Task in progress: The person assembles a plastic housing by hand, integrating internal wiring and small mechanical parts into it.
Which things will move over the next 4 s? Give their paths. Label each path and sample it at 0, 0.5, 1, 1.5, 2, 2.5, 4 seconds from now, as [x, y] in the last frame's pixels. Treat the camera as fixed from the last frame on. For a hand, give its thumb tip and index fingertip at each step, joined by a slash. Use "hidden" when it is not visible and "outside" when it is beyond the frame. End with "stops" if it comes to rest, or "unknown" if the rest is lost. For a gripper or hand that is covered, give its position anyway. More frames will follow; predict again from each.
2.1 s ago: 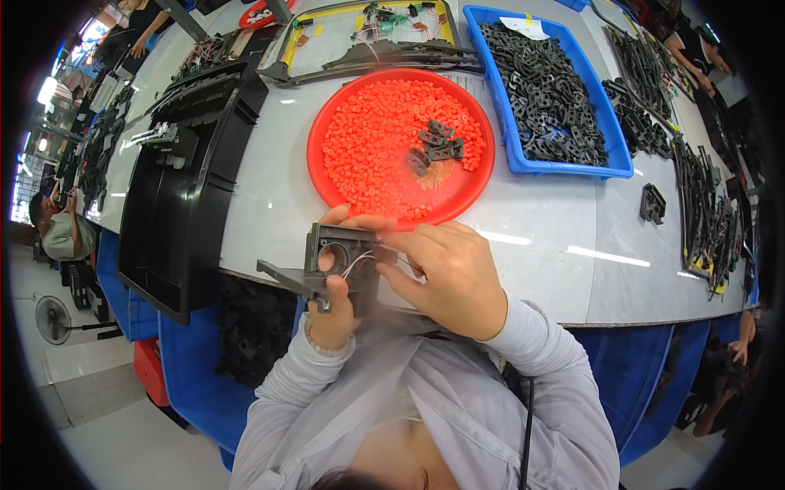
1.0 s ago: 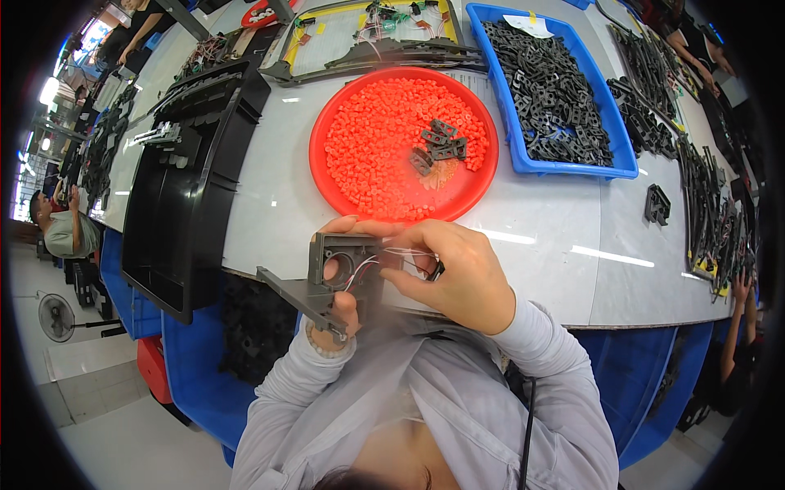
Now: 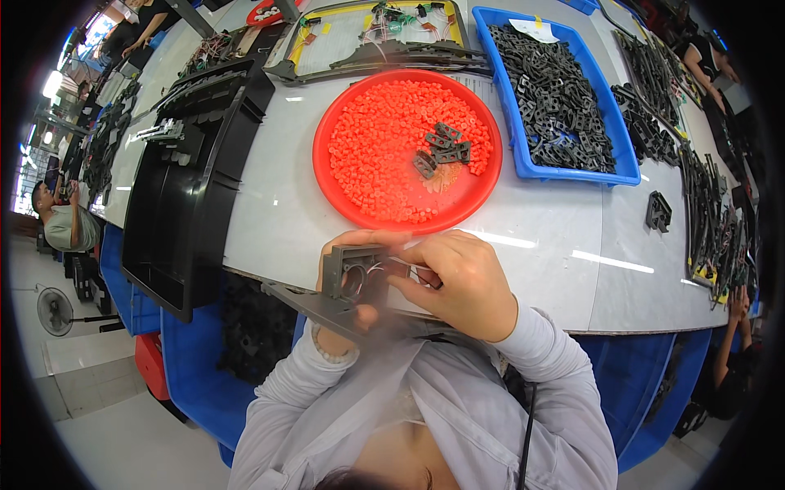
dark grey plastic housing with long arm: [352, 283] [349, 270] [353, 266] [354, 265] [344, 256] [344, 247] [370, 253]
wire harness with green disc and black switch: [411, 269] [420, 261] [426, 263] [423, 264] [424, 258] [421, 258] [424, 282]
left hand: [370, 318]/[365, 223] [356, 294]/[361, 215] [362, 285]/[367, 213] [372, 284]/[375, 215] [356, 275]/[357, 205] [359, 266]/[363, 202] [373, 248]/[391, 214]
right hand: [401, 281]/[408, 258] [404, 276]/[404, 247] [406, 275]/[411, 247] [404, 276]/[409, 248] [446, 264]/[438, 241] [420, 318]/[395, 302] [385, 256]/[377, 242]

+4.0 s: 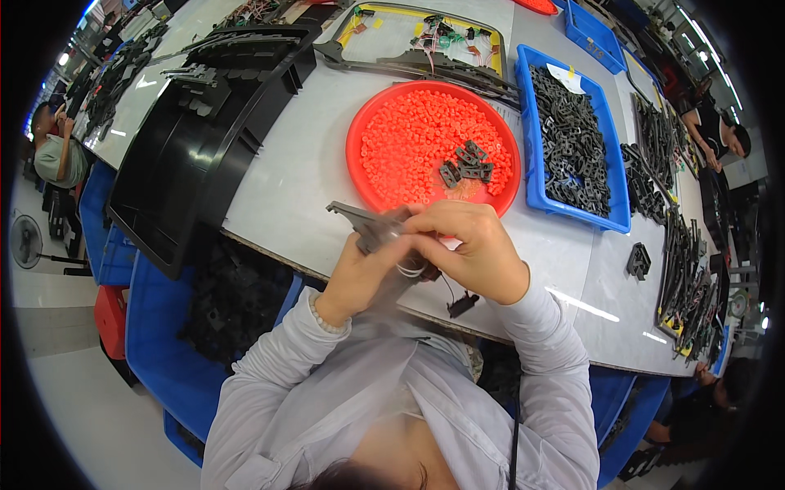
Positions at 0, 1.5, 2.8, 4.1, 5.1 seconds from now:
dark grey plastic housing with long arm: [395, 243] [375, 237] [400, 247] [389, 245] [378, 245]
wire harness with green disc and black switch: [438, 281] [413, 233] [413, 246] [404, 241] [383, 240]
left hand: [400, 238]/[416, 211] [379, 218]/[381, 181] [407, 236]/[415, 217] [399, 235]/[405, 207] [379, 218]/[388, 196]
right hand: [413, 248]/[409, 234] [454, 258]/[457, 259] [409, 278]/[398, 251] [424, 264]/[435, 237] [604, 235]/[617, 223]

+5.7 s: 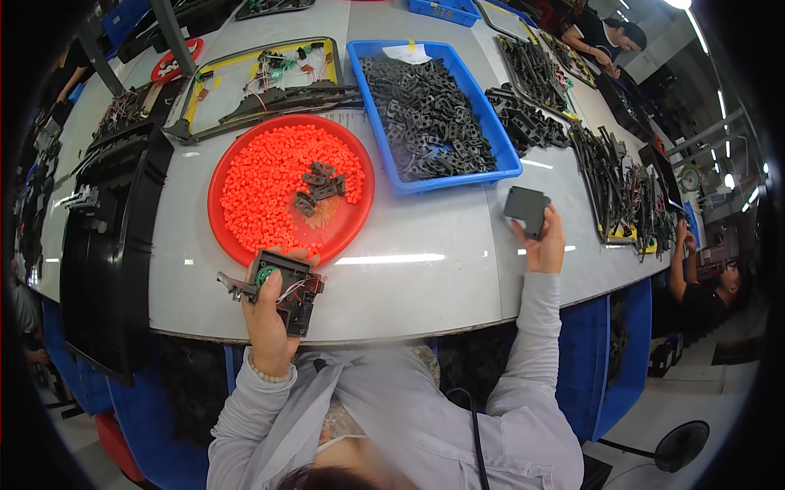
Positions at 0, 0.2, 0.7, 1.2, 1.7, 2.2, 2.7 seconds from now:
dark grey plastic housing with long arm: [285, 290] [281, 293] [280, 282] [283, 301] [278, 304] [260, 303] [254, 308]
wire harness with green disc and black switch: [290, 284] [287, 288] [295, 286] [295, 299] hidden hidden hidden
grey plastic housing cover: [526, 209] [474, 232] [447, 237] [330, 293] [312, 310] [288, 303] [279, 304]
left hand: [273, 270]/[280, 246] [270, 273]/[279, 249] [273, 268]/[290, 247] [275, 300]/[287, 256] [248, 332]/[292, 260] [248, 322]/[279, 260] [218, 311]/[280, 269]
right hand: [547, 210]/[545, 199] [503, 236]/[505, 218] [444, 238]/[452, 208] [343, 318]/[326, 257] [329, 328]/[297, 275] [320, 357]/[306, 265] [307, 355]/[299, 270]

